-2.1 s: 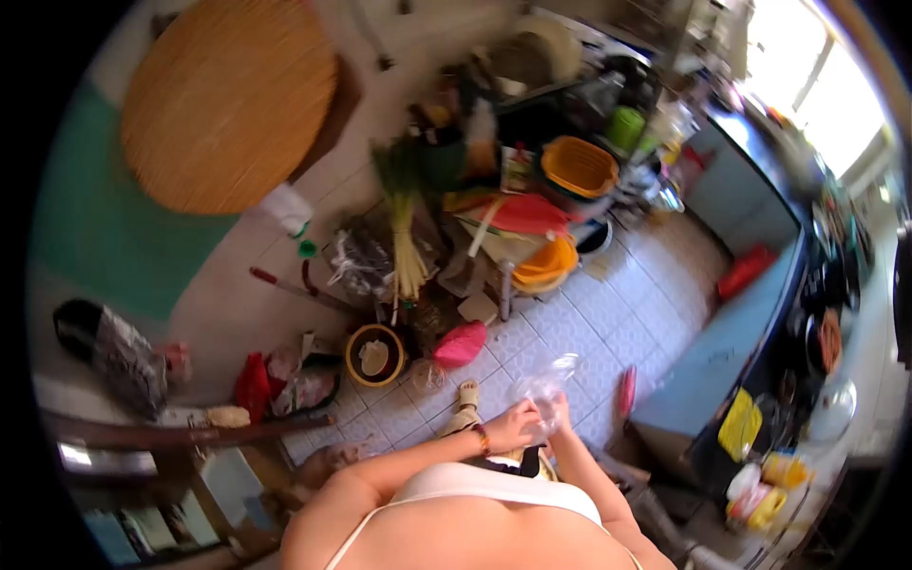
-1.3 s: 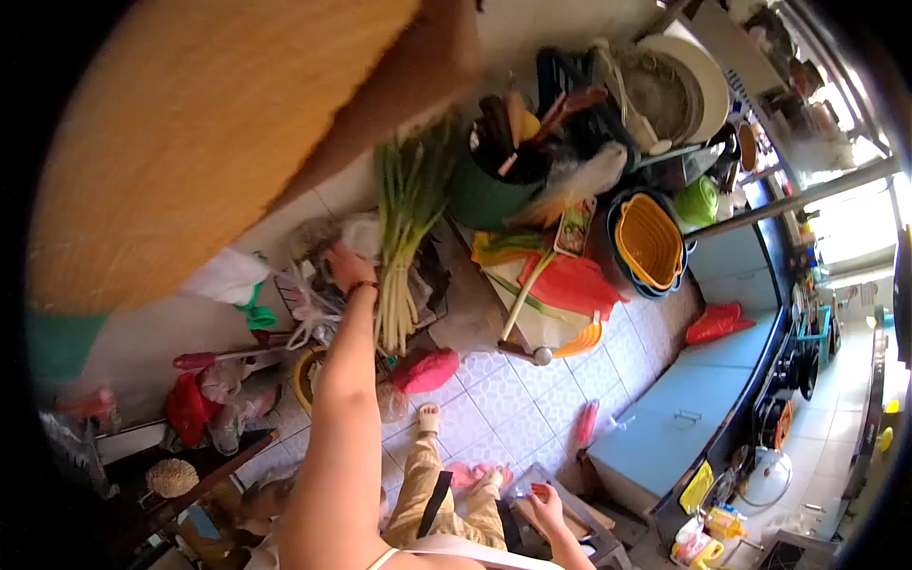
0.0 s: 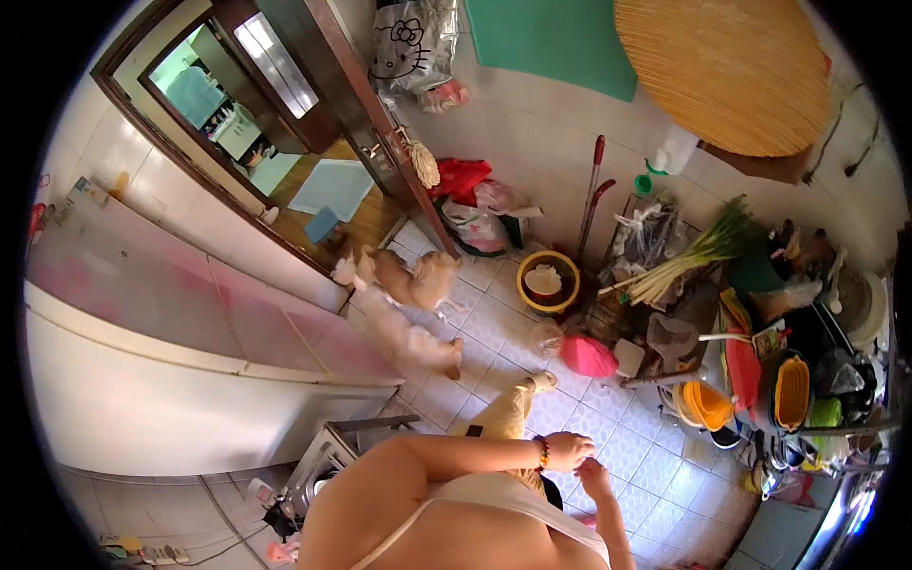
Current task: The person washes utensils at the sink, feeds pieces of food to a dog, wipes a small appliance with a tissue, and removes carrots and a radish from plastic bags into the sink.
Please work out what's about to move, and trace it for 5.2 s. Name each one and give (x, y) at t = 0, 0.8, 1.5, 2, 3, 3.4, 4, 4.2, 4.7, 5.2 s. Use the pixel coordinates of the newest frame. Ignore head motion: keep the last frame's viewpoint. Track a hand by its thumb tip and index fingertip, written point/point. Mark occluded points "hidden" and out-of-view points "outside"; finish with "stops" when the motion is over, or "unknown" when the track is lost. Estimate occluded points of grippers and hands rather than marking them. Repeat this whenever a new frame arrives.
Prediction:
large red radish: (587, 523) (587, 523) (587, 523) (587, 523) (587, 523) (587, 523) (588, 530) (597, 533) outside outside
clear plastic bag with handles: (586, 525) (586, 525) (586, 525) (586, 525) (586, 525) (586, 525) (594, 531) (599, 535) outside outside
left hand: (582, 461)/(592, 457) (519, 450)/(523, 446) (548, 520)/(552, 524) outside (603, 558)/(599, 556) (613, 556)/(614, 554) (601, 552)/(599, 542) (602, 553)/(601, 540) outside outside
right hand: (581, 466)/(579, 466) (554, 460)/(552, 458) (547, 558)/(550, 555) outside outside (587, 549)/(586, 546) (585, 553)/(583, 551) (595, 559)/(592, 555) outside outside

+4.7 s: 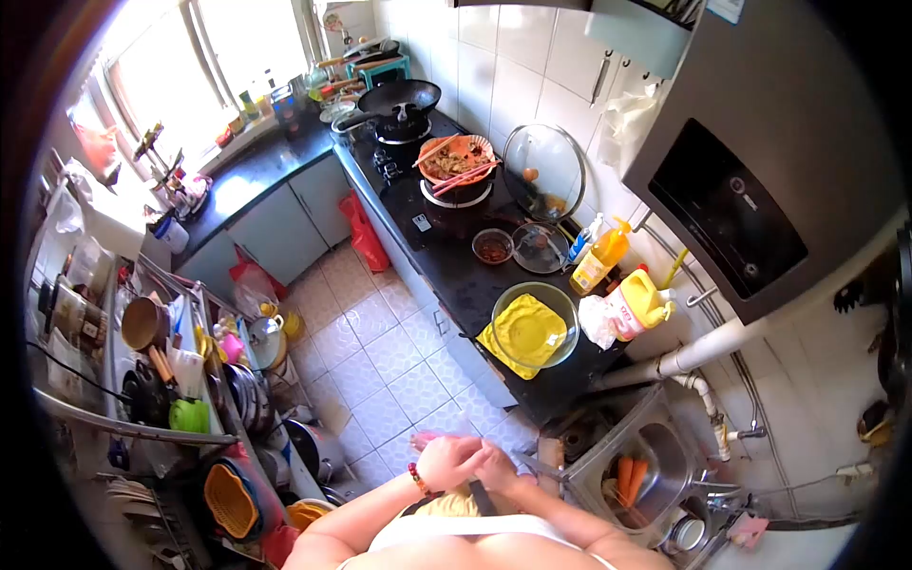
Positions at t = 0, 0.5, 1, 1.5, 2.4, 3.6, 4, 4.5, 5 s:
large red radish: (432, 440) (477, 445) (429, 472) (445, 505) (446, 496) (444, 473) (440, 472) (440, 488) (424, 519)
clear plastic bag with handles: (432, 440) (480, 435) (443, 480) (464, 511) (458, 500) (452, 473) (447, 474) (448, 490) (444, 508)
left hand: (488, 453)/(475, 456) (464, 406)/(474, 407) (432, 498)/(435, 490) (455, 535)/(455, 529) (450, 517)/(462, 519) (474, 482)/(472, 487) (509, 462)/(466, 481) (443, 490)/(458, 487) (459, 493)/(463, 506)
right hand: (465, 463)/(467, 450) (463, 460)/(468, 457) (428, 499)/(453, 506) (444, 549)/(451, 547) (443, 532)/(458, 529) (437, 517)/(444, 517) (441, 517)/(451, 515) (466, 567)/(447, 549) (435, 568)/(422, 554)

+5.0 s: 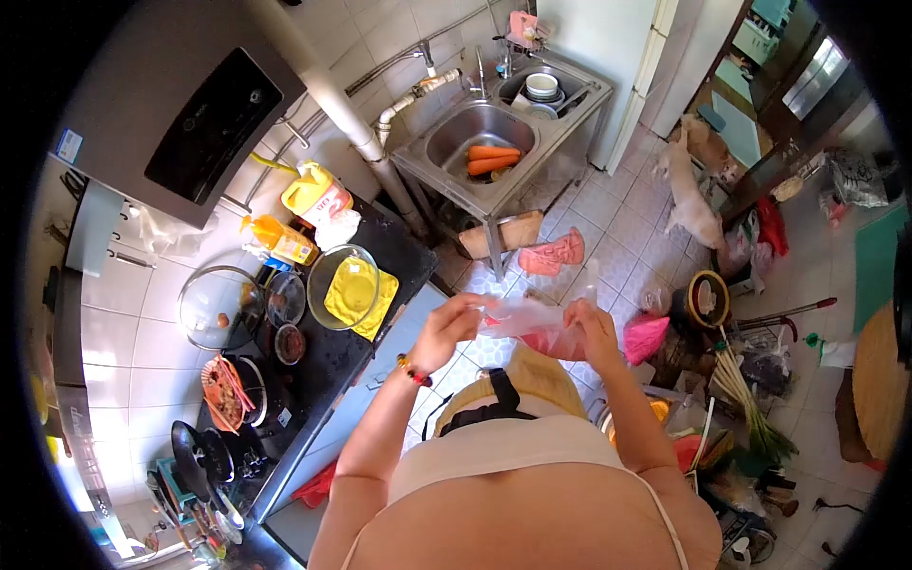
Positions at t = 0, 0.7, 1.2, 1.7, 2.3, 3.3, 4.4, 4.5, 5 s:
large red radish: (549, 339) (522, 289) (531, 289) (574, 261) (581, 301) (695, 214) (727, 238) (728, 234) (704, 187)
clear plastic bag with handles: (530, 323) (582, 302) (596, 256) (598, 259) (611, 305) (681, 295) (761, 421) (759, 417) hidden
left hand: (471, 310)/(487, 302) (521, 253)/(550, 238) (487, 209)/(508, 212) (466, 277)/(466, 271) (559, 295)/(563, 254) (685, 183)/(681, 180) (728, 215)/(718, 214) (728, 211)/(718, 210) (692, 166)/(689, 167)
right hand: (576, 307)/(568, 326) (530, 289)/(511, 294) (558, 306)/(537, 305) (578, 293)/(557, 285) (586, 312)/(567, 297) (708, 329)/(700, 328) (749, 403)/(751, 409) (749, 402)/(750, 407) (774, 380)/(772, 381)

